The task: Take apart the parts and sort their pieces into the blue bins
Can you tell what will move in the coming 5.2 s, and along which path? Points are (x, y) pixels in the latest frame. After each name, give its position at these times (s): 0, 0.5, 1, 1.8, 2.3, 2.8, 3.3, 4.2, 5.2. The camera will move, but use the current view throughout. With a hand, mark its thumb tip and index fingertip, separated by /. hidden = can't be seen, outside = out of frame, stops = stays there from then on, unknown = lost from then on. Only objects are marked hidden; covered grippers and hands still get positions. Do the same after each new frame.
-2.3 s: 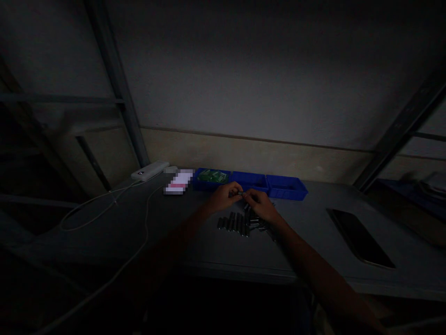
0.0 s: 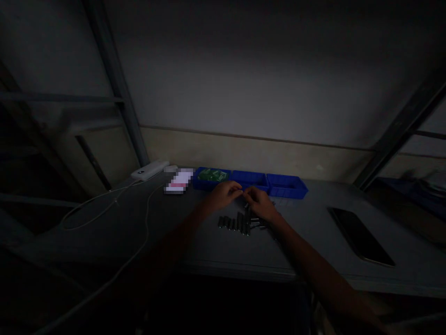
small metal cylinder part: (243, 192) (242, 192) (252, 187) hidden hidden hidden hidden hidden hidden
small metal cylinder part: (226, 221) (226, 221) (225, 220) (230, 203) (242, 193) (242, 192) (242, 191) (244, 189) hidden
left hand: (240, 192)/(241, 193) (240, 193)/(240, 195) (225, 223)/(228, 214) (230, 205)/(231, 204) (240, 197)/(241, 195) (240, 189)/(238, 197) (241, 191)/(241, 191) (219, 215)/(221, 207) (237, 194)/(236, 197)
right hand: (243, 193)/(243, 197) (244, 192)/(243, 199) (252, 188)/(252, 187) (251, 190)/(250, 187) (243, 193)/(245, 202) (245, 192)/(244, 195) (244, 192)/(244, 198) (246, 191)/(245, 195) (239, 197)/(238, 197)

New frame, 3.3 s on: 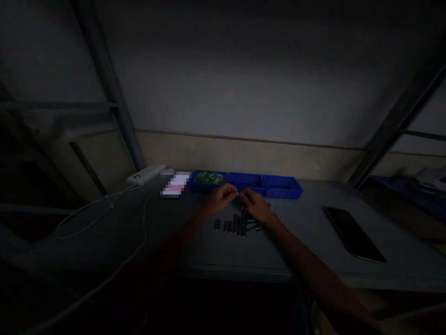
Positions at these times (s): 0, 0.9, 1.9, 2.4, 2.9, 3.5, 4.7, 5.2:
left hand: (237, 193)/(237, 193) (216, 218)/(218, 209) (234, 196)/(233, 199) (232, 193)/(231, 203) (233, 208)/(231, 207) (234, 196)/(231, 207) (229, 208)/(236, 212) (233, 206)/(235, 204)
right hand: (240, 195)/(241, 200) (242, 193)/(241, 197) (236, 200)/(234, 199) (237, 199)/(237, 204) (238, 201)/(237, 205) (236, 202)/(234, 199) (257, 186)/(259, 186) (252, 188)/(252, 189)

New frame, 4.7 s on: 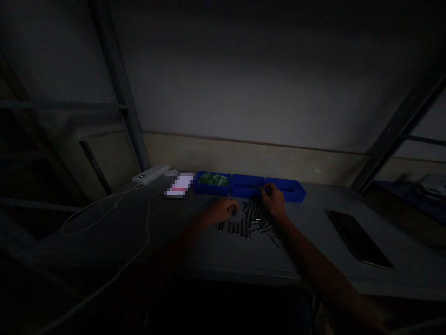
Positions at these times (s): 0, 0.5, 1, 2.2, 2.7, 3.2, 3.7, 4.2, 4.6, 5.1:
small metal cylinder part: (221, 227) (221, 227) (221, 227) (221, 227) (225, 222) (234, 198) (237, 198) stops
left hand: (233, 209)/(239, 213) (237, 207)/(239, 205) (238, 198)/(238, 198) (220, 227)/(224, 215) (224, 226)/(231, 223) (230, 201)/(230, 199) (237, 196)/(235, 204) (237, 198)/(237, 198) (235, 195)/(234, 203) (236, 197)/(236, 196)
right hand: (261, 188)/(262, 188) (256, 190)/(256, 191) (241, 200)/(240, 203) (258, 188)/(260, 188) (252, 192)/(252, 190) (240, 196)/(240, 207) (238, 201)/(238, 203) (240, 197)/(241, 206) stops

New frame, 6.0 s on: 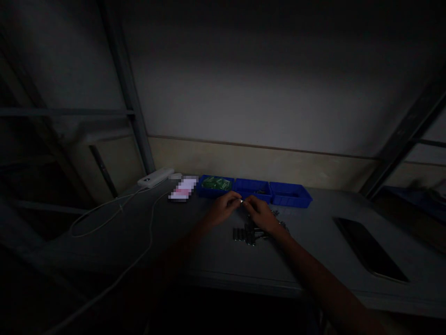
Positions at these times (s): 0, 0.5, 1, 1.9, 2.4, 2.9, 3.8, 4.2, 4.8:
small metal cylinder part: (242, 202) (242, 200) (242, 204) (242, 202) (244, 200) (264, 194) hidden hidden hidden
small metal cylinder part: hidden hidden hidden hidden hidden (251, 215) (245, 204) stops
left hand: (240, 200)/(241, 201) (240, 201)/(241, 202) (239, 198)/(238, 208) (241, 202)/(239, 204) (238, 197)/(239, 204) (250, 215)/(246, 214) (244, 205)/(244, 202) (244, 200)/(242, 207) (242, 196)/(241, 205)
right hand: (244, 203)/(244, 207) (243, 203)/(242, 208) (242, 208)/(242, 207) (243, 204)/(242, 206) (247, 202)/(246, 200) (265, 195)/(267, 191) (247, 202)/(247, 206) stops

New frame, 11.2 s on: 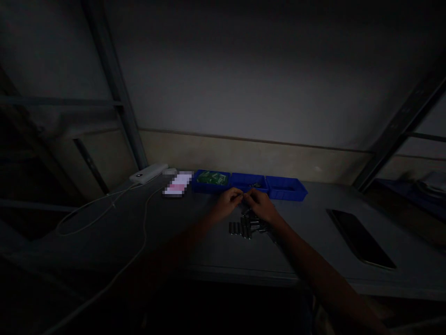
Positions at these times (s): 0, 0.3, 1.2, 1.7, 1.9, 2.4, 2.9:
small metal cylinder part: (243, 195) (257, 186) hidden hidden hidden hidden hidden
small metal cylinder part: hidden (246, 204) (245, 193) stops
left hand: (242, 197)/(243, 194) (246, 206)/(247, 202) (242, 195)/(242, 193) stops
right hand: (245, 193)/(246, 198) (259, 186)/(261, 186) (246, 192)/(246, 199) stops

